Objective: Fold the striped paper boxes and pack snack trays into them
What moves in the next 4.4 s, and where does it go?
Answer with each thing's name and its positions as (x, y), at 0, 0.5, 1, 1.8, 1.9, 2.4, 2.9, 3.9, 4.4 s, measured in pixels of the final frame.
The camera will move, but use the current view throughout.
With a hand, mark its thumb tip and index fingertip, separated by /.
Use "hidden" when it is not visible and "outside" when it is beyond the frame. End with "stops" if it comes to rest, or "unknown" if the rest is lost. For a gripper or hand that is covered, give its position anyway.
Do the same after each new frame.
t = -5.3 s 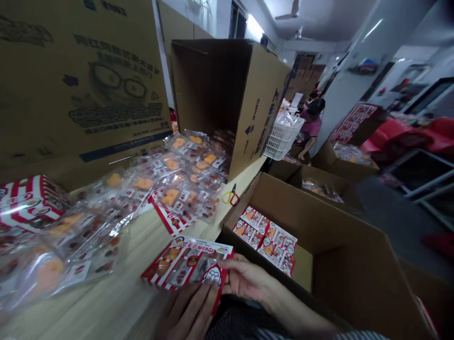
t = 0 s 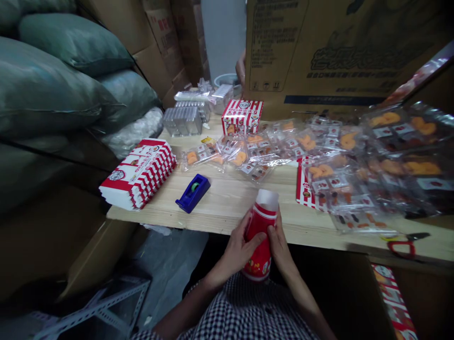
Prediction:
red and white striped paper box: (260, 234) (263, 233) (256, 236) (254, 233) (255, 235) (251, 231) (256, 234) (249, 228) (254, 225)
left hand: (263, 232)/(254, 208) (253, 230)/(253, 207) (254, 225)/(250, 211) (241, 231)/(246, 223) (243, 233)/(247, 223) (236, 224)/(240, 212) (243, 226)/(247, 216) (234, 211)/(225, 192) (237, 208)/(234, 192)
right hand: (270, 224)/(273, 206) (268, 227)/(268, 219) (267, 232)/(265, 219) (267, 243)/(267, 221) (267, 244)/(268, 223) unknown

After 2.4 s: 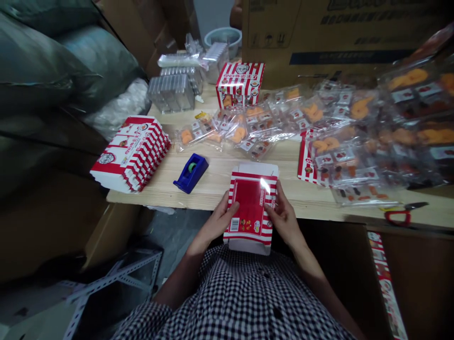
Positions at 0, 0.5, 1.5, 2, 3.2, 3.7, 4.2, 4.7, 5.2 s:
red and white striped paper box: (251, 208) (256, 211) (249, 206) (255, 202) (247, 207) (247, 211) (248, 219) stops
left hand: (235, 202)/(239, 190) (243, 204)/(247, 193) (233, 189)/(224, 171) (236, 187)/(233, 170) (236, 183)/(235, 179) (236, 185)/(232, 187) (229, 185)/(228, 187) (233, 192)/(228, 187) (235, 191)/(228, 175)

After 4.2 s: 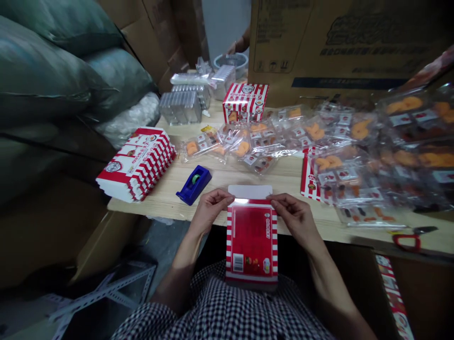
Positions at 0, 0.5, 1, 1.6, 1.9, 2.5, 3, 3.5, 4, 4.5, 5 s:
red and white striped paper box: (252, 237) (249, 244) (251, 240) (251, 241) (250, 239) (251, 243) (250, 243) (250, 249) stops
left hand: (233, 200)/(232, 201) (237, 207)/(232, 201) (238, 206)/(232, 189) (237, 205)/(232, 189) (238, 205)/(232, 189) (238, 205)/(235, 205) (239, 206)/(243, 198) (238, 212)/(244, 209) (243, 215)/(239, 216) (248, 209)/(251, 208) (246, 213)/(250, 212)
right hand: (271, 204)/(267, 203) (268, 211)/(269, 207) (271, 203)/(272, 212) (300, 208)/(299, 209) (270, 213)/(270, 208) (267, 210)/(269, 208) (265, 211)/(261, 198) (266, 214)/(261, 211) (264, 217)/(260, 218) (262, 210)/(257, 207) (263, 215)/(256, 211)

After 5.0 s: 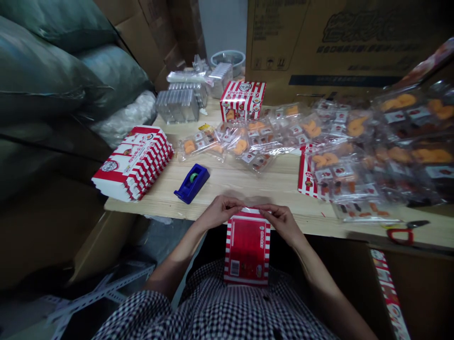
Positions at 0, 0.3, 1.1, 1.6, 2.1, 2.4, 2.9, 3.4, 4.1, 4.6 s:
red and white striped paper box: (248, 247) (246, 248) (245, 248) (244, 250) (239, 235) stops
left hand: (244, 210)/(248, 209) (243, 211)/(248, 210) (235, 220)/(241, 211) (232, 211)/(237, 207) (235, 221)/(243, 213) (242, 223)/(247, 216) (240, 226)/(245, 222) (238, 231)/(247, 227) (232, 218)/(237, 210) (184, 190)/(181, 192)
right hand: (261, 212)/(254, 208) (262, 212)/(253, 208) (267, 224)/(257, 214) (262, 221)/(255, 211) (256, 229)/(245, 223) (255, 223)/(250, 218) (252, 226)/(250, 222) (253, 232)/(250, 229) (255, 220)/(247, 214) (262, 216)/(258, 209)

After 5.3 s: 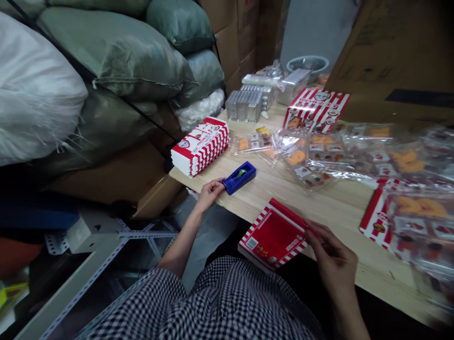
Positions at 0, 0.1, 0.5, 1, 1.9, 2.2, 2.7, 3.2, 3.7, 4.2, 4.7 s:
red and white striped paper box: (275, 236) (279, 238) (313, 240) (310, 236) (312, 227) (329, 230) (329, 230) (329, 230) (329, 230) (299, 223) (302, 227)
clear wrapped snack tray: (313, 174) (313, 174) (313, 174) (313, 174) (313, 174) (314, 174) (322, 157) (288, 182) (277, 208) (230, 208) (244, 207)
left hand: (226, 186)/(224, 190) (225, 187)/(222, 191) (277, 217)/(273, 201) (284, 221)/(265, 195) (289, 204)/(289, 201) (305, 183)/(316, 178) (299, 158)/(305, 156) (270, 171)/(271, 166) (244, 200)/(247, 189) (217, 205)/(217, 194) (233, 203)/(230, 192)
right hand: (308, 235)/(308, 225) (314, 237)/(315, 227) (309, 249)/(306, 234) (304, 248)/(299, 235) (339, 243)/(340, 238) (354, 244)/(366, 238) unknown

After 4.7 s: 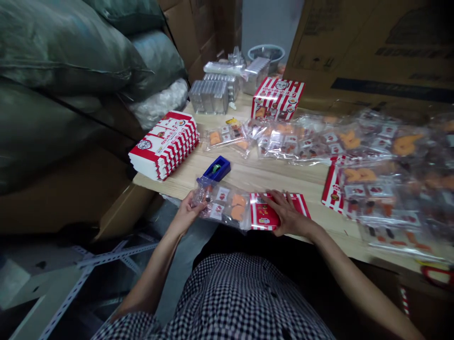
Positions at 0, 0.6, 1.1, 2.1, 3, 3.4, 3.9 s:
red and white striped paper box: (277, 212) (280, 217) (272, 212) (290, 208) (281, 238) (284, 230) (262, 241)
clear wrapped snack tray: (222, 204) (237, 212) (242, 203) (291, 191) (285, 211) (291, 197) hidden
left hand: (210, 203)/(206, 191) (233, 212)/(229, 202) (233, 204)/(235, 197) (268, 199)/(259, 169) (268, 208)/(272, 202) (262, 211)/(255, 190) (251, 211)/(252, 201)
right hand: (275, 230)/(260, 197) (268, 231)/(261, 199) (261, 228)/(260, 195) (309, 216)/(324, 199) (296, 222)/(288, 217) (307, 206)/(306, 205) (278, 217)/(275, 217)

